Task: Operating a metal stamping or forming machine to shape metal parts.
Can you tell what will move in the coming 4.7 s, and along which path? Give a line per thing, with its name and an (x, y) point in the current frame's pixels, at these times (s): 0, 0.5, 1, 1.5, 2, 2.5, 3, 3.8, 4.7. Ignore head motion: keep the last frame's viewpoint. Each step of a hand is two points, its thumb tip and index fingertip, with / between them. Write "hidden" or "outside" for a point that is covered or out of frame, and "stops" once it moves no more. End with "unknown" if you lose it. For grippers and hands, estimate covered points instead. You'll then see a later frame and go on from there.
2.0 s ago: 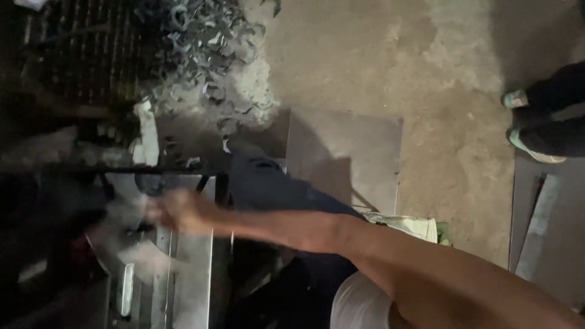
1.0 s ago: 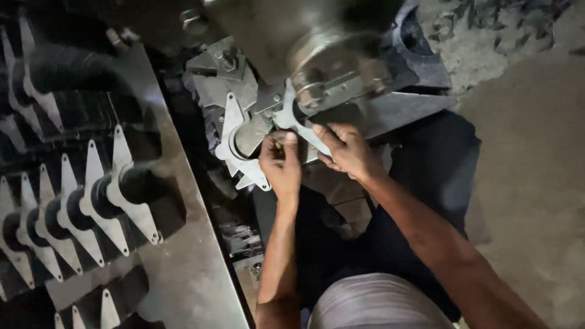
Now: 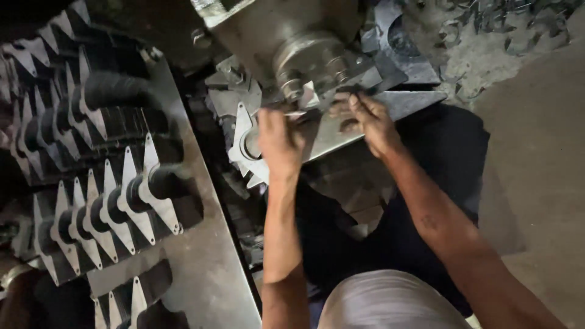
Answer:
notched flat metal bracket: (304, 112) (333, 95) (328, 93) (356, 84) (313, 89) (314, 89) (314, 94) hidden hidden
notched flat metal bracket: (238, 151) (238, 151) (238, 151) (238, 151) (238, 151) (238, 151) (238, 151) (237, 149) (290, 121)
left hand: (301, 125)/(291, 110) (314, 142)/(315, 138) (313, 146)/(311, 150) (324, 137)/(331, 119) (306, 120)/(290, 106) (298, 124)/(295, 124) (297, 123)/(295, 121) (243, 148)/(236, 156) (298, 139)/(300, 144)
right hand: (354, 97)/(339, 98) (326, 137)/(317, 130) (327, 139)/(312, 133) (343, 101)/(366, 69) (339, 112)/(346, 92) (342, 99)/(349, 90) (343, 98)/(348, 91) (434, 48)/(407, 54) (321, 126)/(324, 141)

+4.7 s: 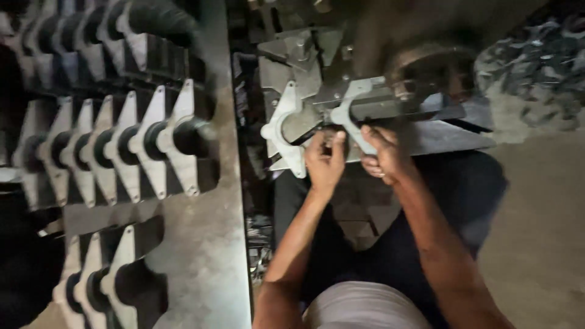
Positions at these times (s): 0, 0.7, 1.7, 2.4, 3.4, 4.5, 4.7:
notched flat metal bracket: (346, 113) (360, 110) (417, 100) (399, 81) (383, 87) hidden hidden
notched flat metal bracket: (273, 132) (273, 132) (273, 132) (273, 132) (273, 132) (323, 122) (333, 116)
left hand: (340, 134)/(338, 140) (335, 117)/(340, 103) (351, 140)/(351, 137) (350, 109)/(337, 86) (336, 113)/(334, 111) (321, 119)/(320, 130) (327, 119)/(324, 131)
right hand: (367, 130)/(361, 146) (399, 111)/(382, 106) (370, 130)/(384, 110) (388, 121)/(400, 106) (397, 104)/(401, 98) (345, 146)/(332, 163) (354, 139)/(345, 158)

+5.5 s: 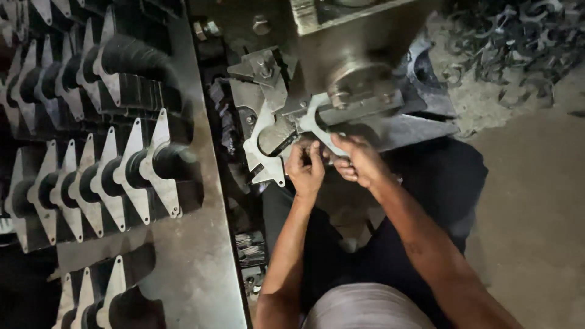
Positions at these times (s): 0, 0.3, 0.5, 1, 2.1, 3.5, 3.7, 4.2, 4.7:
notched flat metal bracket: (310, 122) (327, 118) (330, 119) (334, 120) (359, 103) (329, 104) (334, 102) (339, 109) hidden
notched flat metal bracket: (253, 144) (253, 144) (253, 144) (253, 144) (253, 144) (253, 144) (253, 144) (253, 144) (233, 130)
left hand: (314, 143)/(313, 148) (319, 147)/(309, 131) (313, 128)/(317, 112) (319, 136)/(324, 131) (317, 145)/(319, 144) (307, 131)/(306, 128) (312, 127)/(305, 124) (297, 128)/(286, 114) (227, 138)/(217, 144)
right hand: (336, 135)/(331, 153) (370, 123)/(338, 143) (366, 115)/(352, 118) (347, 147)/(337, 151) (345, 145)/(335, 130) (354, 118)/(364, 109) (355, 119)/(365, 112) (355, 113)/(367, 100) (433, 91)/(411, 94)

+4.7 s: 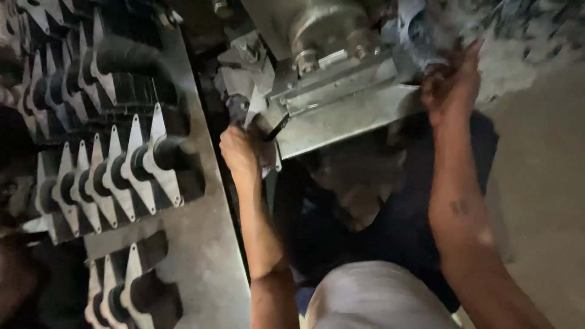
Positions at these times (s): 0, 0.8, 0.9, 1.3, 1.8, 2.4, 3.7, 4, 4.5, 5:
notched flat metal bracket: (253, 123) (321, 116) (322, 106) (318, 105) (310, 103) (323, 115) (359, 89) (357, 76) (326, 83) (328, 83)
left hand: (249, 132)/(240, 139) (322, 114)/(322, 126) (320, 114)/(323, 123) (317, 121)/(317, 122) (318, 128)/(314, 124) (305, 105)/(304, 105) (345, 142)/(346, 134) (341, 102)/(353, 78) (313, 120)/(292, 104) (311, 112)/(304, 111)
right hand: (463, 54)/(437, 61) (350, 126)/(348, 142) (348, 118)/(348, 131) (342, 114)/(341, 132) (340, 106)/(331, 123) (376, 100)/(349, 96) (346, 115)/(356, 84) (357, 106)/(365, 89) (355, 105)/(359, 84) (360, 89)/(367, 81)

